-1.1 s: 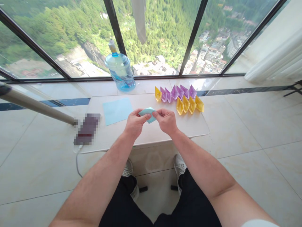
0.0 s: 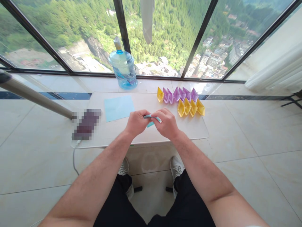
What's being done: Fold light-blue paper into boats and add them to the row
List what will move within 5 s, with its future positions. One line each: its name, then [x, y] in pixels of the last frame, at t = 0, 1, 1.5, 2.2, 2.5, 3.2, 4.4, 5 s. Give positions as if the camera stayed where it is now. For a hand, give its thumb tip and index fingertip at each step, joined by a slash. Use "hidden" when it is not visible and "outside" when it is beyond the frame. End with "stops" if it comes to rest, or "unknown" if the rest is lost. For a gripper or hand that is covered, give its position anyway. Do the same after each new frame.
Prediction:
folded light-blue paper: [151, 120] [153, 121] [152, 120] [153, 124] [154, 127] [155, 125] stops
left hand: [152, 118]/[152, 119] [158, 118]/[152, 118] [157, 118]/[151, 117] [154, 115]/[151, 119] [150, 124]/[153, 121] [152, 129]/[154, 127] [147, 124]/[150, 125] [148, 123]/[150, 123]
right hand: [153, 118]/[151, 119] [153, 115]/[154, 115] [153, 114]/[155, 116] [154, 116]/[155, 118] [158, 121]/[158, 120] [160, 126]/[158, 127] [164, 124]/[160, 124] [164, 123]/[161, 122]

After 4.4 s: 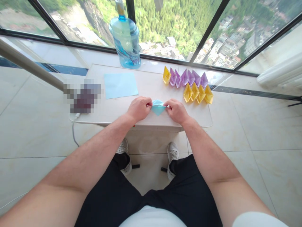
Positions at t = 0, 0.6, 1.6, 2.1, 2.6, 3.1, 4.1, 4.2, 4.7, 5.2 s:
left hand: [149, 106]/[152, 107] [150, 104]/[152, 105] [151, 105]/[151, 104] [151, 106]/[151, 105] [150, 106]/[150, 107] [153, 109]/[158, 112] [153, 114]/[160, 112] [153, 114]/[161, 112] [153, 114]/[160, 113] [150, 115]/[156, 113]

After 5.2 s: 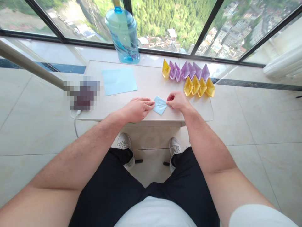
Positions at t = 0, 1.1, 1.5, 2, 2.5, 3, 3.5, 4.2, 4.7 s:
folded light-blue paper: [160, 105] [158, 101] [157, 102] [157, 101] [157, 96] [154, 88] [158, 90] [157, 90] [156, 92]
left hand: [150, 110]/[155, 108] [155, 109]/[159, 98] [156, 113]/[160, 99] [157, 112]/[160, 100] [154, 105]/[159, 91] [153, 90]/[149, 90] [153, 92]/[152, 91] [152, 90]/[151, 89] [150, 90]/[151, 88]
right hand: [168, 104]/[166, 103] [165, 103]/[162, 99] [164, 101]/[164, 101] [163, 102]/[164, 104] [163, 94]/[162, 92] [159, 91]/[162, 95] [159, 92]/[160, 97] [161, 92]/[159, 95] [162, 91]/[158, 89]

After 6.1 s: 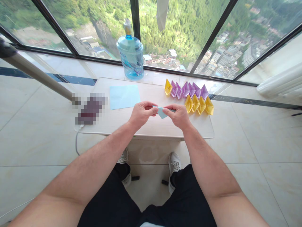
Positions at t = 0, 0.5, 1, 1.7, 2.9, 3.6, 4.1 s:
left hand: [162, 109]/[158, 108] [161, 108]/[157, 109] [161, 109]/[157, 111] [158, 108]/[156, 109] [159, 110]/[157, 112] [161, 110]/[157, 112] [166, 114]/[164, 105]

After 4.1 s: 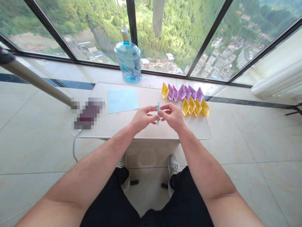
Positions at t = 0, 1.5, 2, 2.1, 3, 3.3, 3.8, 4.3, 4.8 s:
left hand: [162, 116]/[161, 108] [157, 113]/[157, 109] [157, 113]/[158, 107] [156, 112]/[157, 106] [157, 108]/[159, 102] [156, 107]/[155, 107] [155, 107]/[153, 107] [157, 109]/[157, 110] [158, 111]/[159, 112]
right hand: [157, 111]/[160, 110] [160, 110]/[161, 110] [162, 109]/[163, 109] [162, 109]/[163, 109] [162, 108]/[162, 105] [158, 111]/[158, 107] [167, 106]/[164, 106] [162, 110]/[161, 110] [161, 110]/[160, 111]

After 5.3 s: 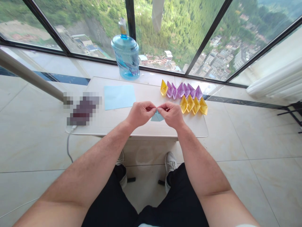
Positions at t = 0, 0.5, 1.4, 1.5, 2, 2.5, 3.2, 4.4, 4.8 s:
folded light-blue paper: [157, 115] [158, 108] [155, 104] [154, 104] [155, 105] [154, 104] [157, 108] [157, 110] [157, 112]
left hand: [156, 110]/[157, 111] [152, 106]/[153, 107] [161, 105]/[161, 101] [161, 105]/[160, 100] [161, 105]/[163, 102] [158, 103]/[159, 101] [161, 108]/[156, 106] [159, 107]/[154, 111] [161, 114]/[157, 117]
right hand: [158, 109]/[158, 110] [163, 101]/[164, 103] [158, 102]/[162, 103] [157, 103]/[161, 102] [157, 107]/[155, 107] [156, 107]/[158, 107] [158, 103]/[162, 105] [161, 103]/[161, 106] [161, 105]/[161, 108]

